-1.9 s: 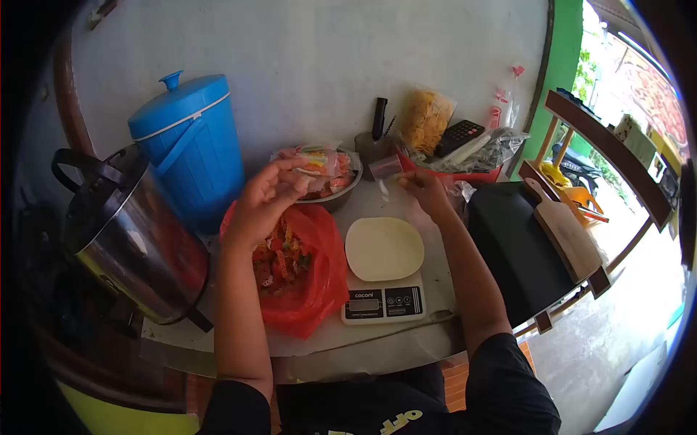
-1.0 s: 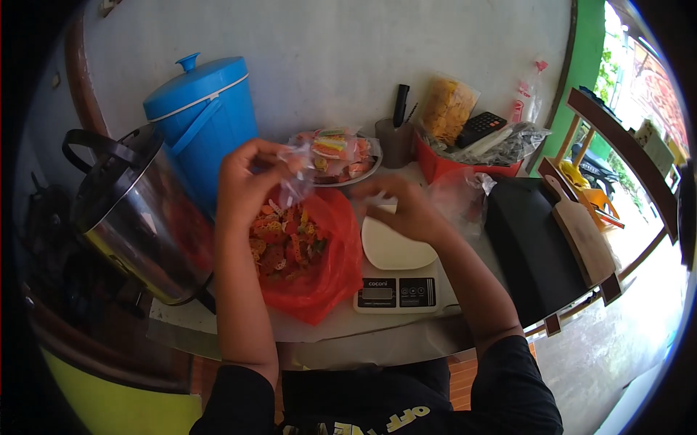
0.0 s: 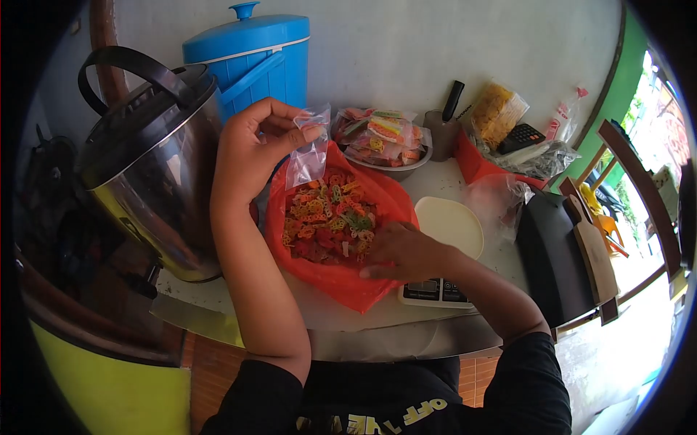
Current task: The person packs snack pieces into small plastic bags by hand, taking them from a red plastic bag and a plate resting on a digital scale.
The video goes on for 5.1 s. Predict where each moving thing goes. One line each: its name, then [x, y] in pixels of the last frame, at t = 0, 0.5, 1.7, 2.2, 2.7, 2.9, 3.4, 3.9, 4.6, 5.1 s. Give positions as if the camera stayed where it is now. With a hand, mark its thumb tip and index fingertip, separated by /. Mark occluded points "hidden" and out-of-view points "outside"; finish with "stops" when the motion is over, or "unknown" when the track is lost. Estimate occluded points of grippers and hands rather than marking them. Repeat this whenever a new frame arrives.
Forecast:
white snack stick: hidden hidden hidden hidden [381, 205] [410, 215] [474, 238] stops
right hand: [366, 287]/[376, 260] [364, 247]/[369, 232] [369, 221]/[365, 215] [365, 229]/[359, 224] [396, 202]/[392, 197] [429, 206]/[427, 200] [283, 239]/[273, 234] [299, 287]/[281, 262] [391, 230]/[390, 217] [318, 251]/[310, 244]

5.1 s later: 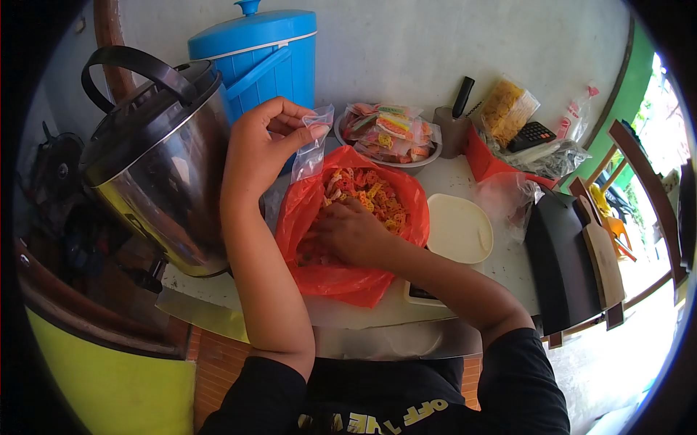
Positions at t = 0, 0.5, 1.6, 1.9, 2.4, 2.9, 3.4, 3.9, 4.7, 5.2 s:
small clear zip bag: [311, 146] [312, 145] [311, 144] [312, 145] [310, 143] [311, 145] [333, 148] [335, 149] [429, 174] [440, 193]
red plastic bag of snacks: [348, 225] [348, 225] [348, 225] [348, 225] [348, 225] [348, 225] [348, 225] [345, 218] [373, 227] [373, 227]
yellow lattice snack stick: hidden [414, 216] [453, 229] stops
yellow lattice snack stick: hidden hidden hidden [399, 197] [443, 225] stops
red lattice snack stick: hidden hidden hidden hidden hidden [356, 200] [457, 211] [457, 211] [450, 207] [477, 184]
left hand: [322, 130]/[310, 119] [322, 128]/[310, 120] [321, 129]/[308, 120] [324, 129]/[309, 121] [321, 128]/[308, 121] [321, 127]/[310, 120] [341, 131]/[330, 124] [347, 133]/[334, 124] [439, 156]/[426, 149] [449, 184]/[440, 173]
right hand: [324, 248]/[316, 240] [432, 211]/[428, 200] [344, 218]/[335, 210] [416, 198]/[410, 189] [350, 212]/[335, 208] [375, 204]/[366, 197] [475, 199]/[474, 193] [382, 260]/[365, 241] [458, 218]/[450, 204] [485, 183]/[481, 177]

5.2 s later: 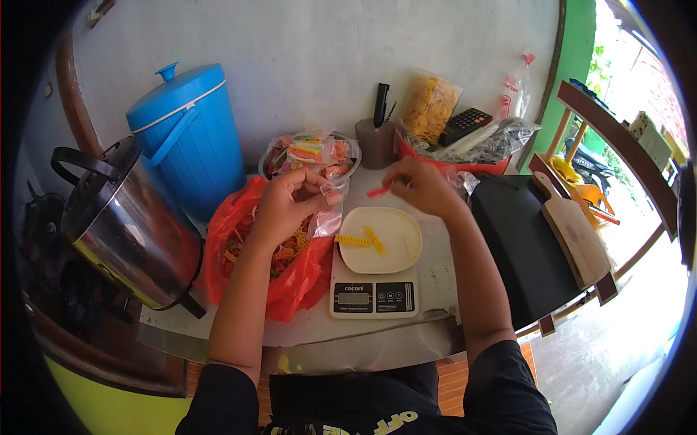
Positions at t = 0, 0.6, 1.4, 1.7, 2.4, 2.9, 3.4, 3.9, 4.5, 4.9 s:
small clear zip bag: [328, 210] [332, 222] [324, 197] [332, 196] [333, 198] [327, 206] [311, 190] [318, 192] [326, 204] [332, 211]
yellow lattice snack stick: [374, 239] [374, 239] [373, 236] [377, 161] [354, 178] [329, 207] [305, 194] [310, 200] [321, 209] [325, 218]
yellow lattice snack stick: [353, 240] [353, 240] [353, 240] [353, 240] [353, 240] [353, 240] [349, 240] [357, 170] [352, 187] [336, 206]
red lattice snack stick: [378, 191] [351, 209] [324, 204] [328, 205] hidden hidden [312, 201] [315, 206] hidden hidden
left hand: [335, 199]/[327, 191] [348, 207]/[345, 199] [329, 184]/[325, 174] [335, 189]/[327, 173] [338, 183]/[342, 178] [333, 178]/[337, 176] [303, 162]/[302, 160] [320, 181]/[309, 164] [333, 188]/[324, 169] [338, 188]/[336, 182]
right hand: [391, 187]/[387, 183] [370, 203]/[361, 191] [383, 240]/[371, 225] [380, 163]/[386, 138] [357, 183]/[363, 155] [355, 204]/[354, 190] [363, 244]/[356, 231] [372, 181]/[366, 168] [371, 193]/[365, 177] [356, 202]/[361, 191]

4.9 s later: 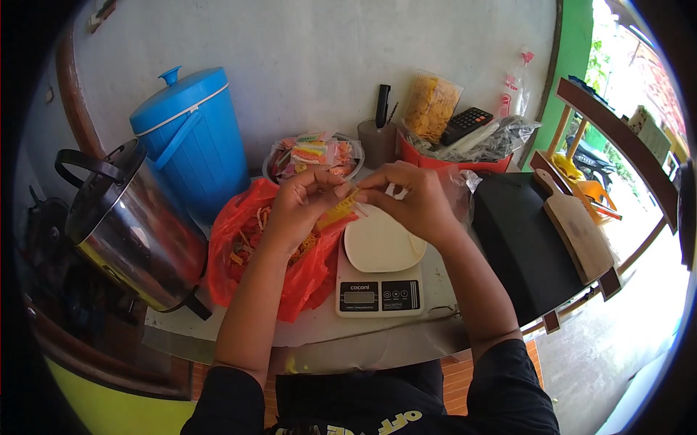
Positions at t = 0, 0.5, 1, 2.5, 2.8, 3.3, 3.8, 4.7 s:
small clear zip bag: [338, 210] [337, 207] [327, 202] [344, 196] [343, 201] [342, 205] [344, 207] [368, 197]
white snack stick: [412, 245] [412, 245] [411, 243] [336, 203] [332, 206] hidden hidden [356, 208]
yellow lattice snack stick: [331, 216] [332, 214] [327, 209] [347, 204] [346, 206] [347, 210] [344, 215] [367, 207]
yellow lattice snack stick: [342, 204] [338, 206] [332, 204] [342, 201] [341, 203] [343, 208] [340, 212] [361, 207]
red lattice snack stick: hidden hidden [335, 211] [355, 211] [355, 211] [356, 216] [351, 220] [377, 204]
right hand: [361, 200]/[366, 189] [364, 203]/[361, 190] [412, 245]/[414, 226] [364, 182]/[367, 167] [362, 192]/[371, 186] [359, 195]/[369, 188] [358, 196]/[366, 190] [372, 185]/[378, 177]

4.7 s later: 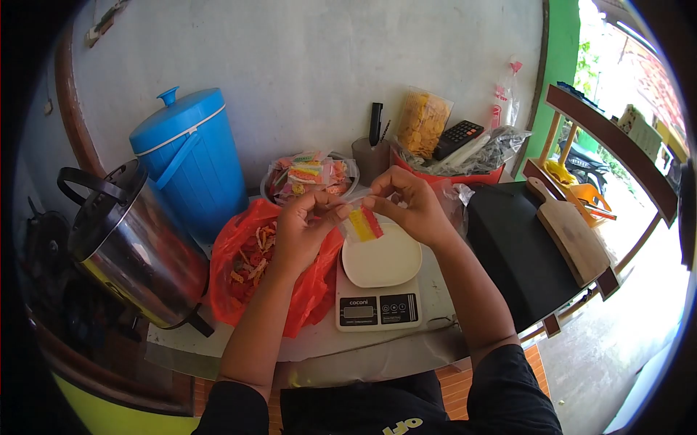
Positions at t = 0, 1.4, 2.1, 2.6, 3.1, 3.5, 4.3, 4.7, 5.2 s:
small clear zip bag: [363, 219] [357, 201] [309, 167] stops
small clear zip bag: hidden hidden hidden hidden hidden [440, 190] [249, 187] [206, 196] [211, 203]
red plastic bag of snacks: [274, 268] [274, 268] [274, 268] [274, 268] [274, 268] [274, 268] [274, 268] [254, 254] [272, 268]
white snack stick: [352, 227] [342, 197] hidden hidden hidden hidden hidden hidden hidden
yellow lattice snack stick: [363, 225] [354, 202] [300, 173] hidden hidden hidden hidden hidden hidden
yellow lattice snack stick: [357, 225] [349, 200] [301, 169] hidden hidden hidden hidden hidden hidden
red lattice snack stick: [372, 222] [360, 207] [299, 178] hidden hidden hidden hidden hidden hidden
left hand: [347, 210]/[341, 206] [272, 193]/[270, 193] [211, 190]/[216, 189] [228, 192]/[230, 190] [245, 195]/[247, 195] [262, 197]/[262, 191] [226, 176]/[234, 177] [208, 192]/[203, 184] [216, 193]/[198, 187]
right hand: [366, 204]/[372, 196] [373, 189]/[372, 180] [317, 157]/[313, 148] [458, 231]/[463, 226] [442, 233]/[443, 222] [432, 160]/[431, 150] [278, 223]/[270, 200] [304, 258]/[282, 244] [307, 319]/[312, 293]

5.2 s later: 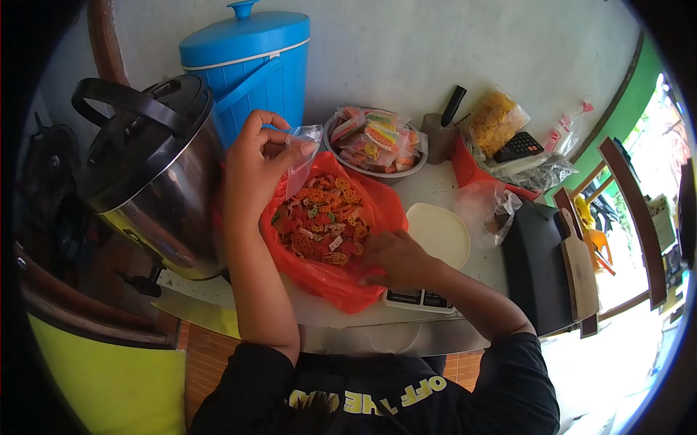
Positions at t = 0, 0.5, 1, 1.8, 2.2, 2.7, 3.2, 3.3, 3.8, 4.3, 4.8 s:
small clear zip bag: [302, 156] [301, 158] [299, 158] [310, 158] [315, 165] [302, 158] [294, 162] stops
red lattice snack stick: hidden hidden hidden hidden [356, 184] [440, 240] stops
left hand: [313, 145]/[285, 130] [311, 145]/[285, 141] [309, 146]/[285, 140] [319, 153]/[303, 144] [327, 161]/[309, 143] [316, 157]/[297, 140] [309, 161]/[289, 143] [309, 160]/[289, 141] [308, 157]/[290, 140] [310, 160]/[290, 142] [308, 165]/[289, 146]
right hand: [362, 291]/[366, 262] [344, 245]/[345, 225] [339, 272]/[328, 258] [349, 215]/[339, 200] [362, 186]/[359, 173] [442, 208]/[438, 201] [331, 264]/[322, 254] [341, 289]/[332, 279] [333, 300]/[326, 285] [369, 260]/[376, 254] [300, 242]/[286, 234]

